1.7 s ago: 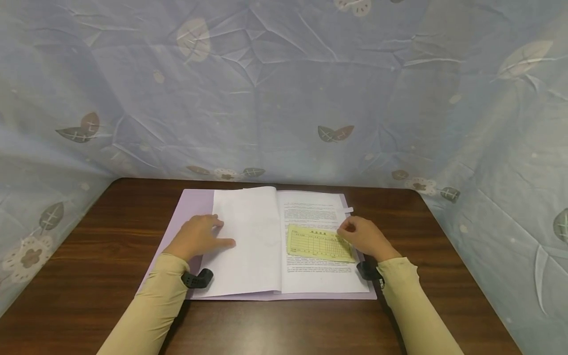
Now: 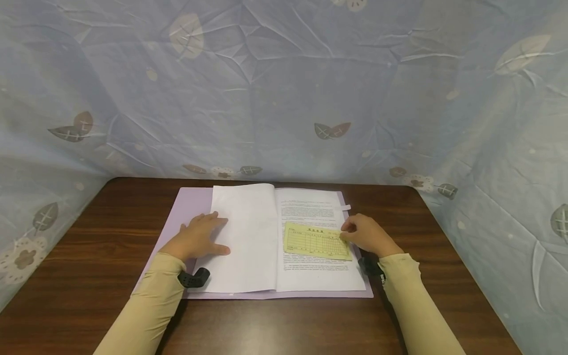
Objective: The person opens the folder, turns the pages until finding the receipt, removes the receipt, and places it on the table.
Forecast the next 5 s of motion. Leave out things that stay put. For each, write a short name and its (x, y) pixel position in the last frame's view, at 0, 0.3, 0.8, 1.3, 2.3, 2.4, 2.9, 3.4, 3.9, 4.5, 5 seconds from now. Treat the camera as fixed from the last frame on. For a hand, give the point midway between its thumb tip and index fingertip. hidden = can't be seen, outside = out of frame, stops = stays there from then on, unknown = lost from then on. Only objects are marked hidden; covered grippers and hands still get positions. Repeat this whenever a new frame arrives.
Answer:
yellow paper receipt: (317, 242) (316, 242) (316, 243) (316, 241) (319, 234) (319, 233) (322, 230) (347, 227) (374, 236) (392, 240) (395, 238)
right hand: (341, 234) (341, 235) (342, 237) (342, 231) (344, 218) (344, 217) (347, 215) (373, 214) (395, 220) (408, 223) (410, 224)

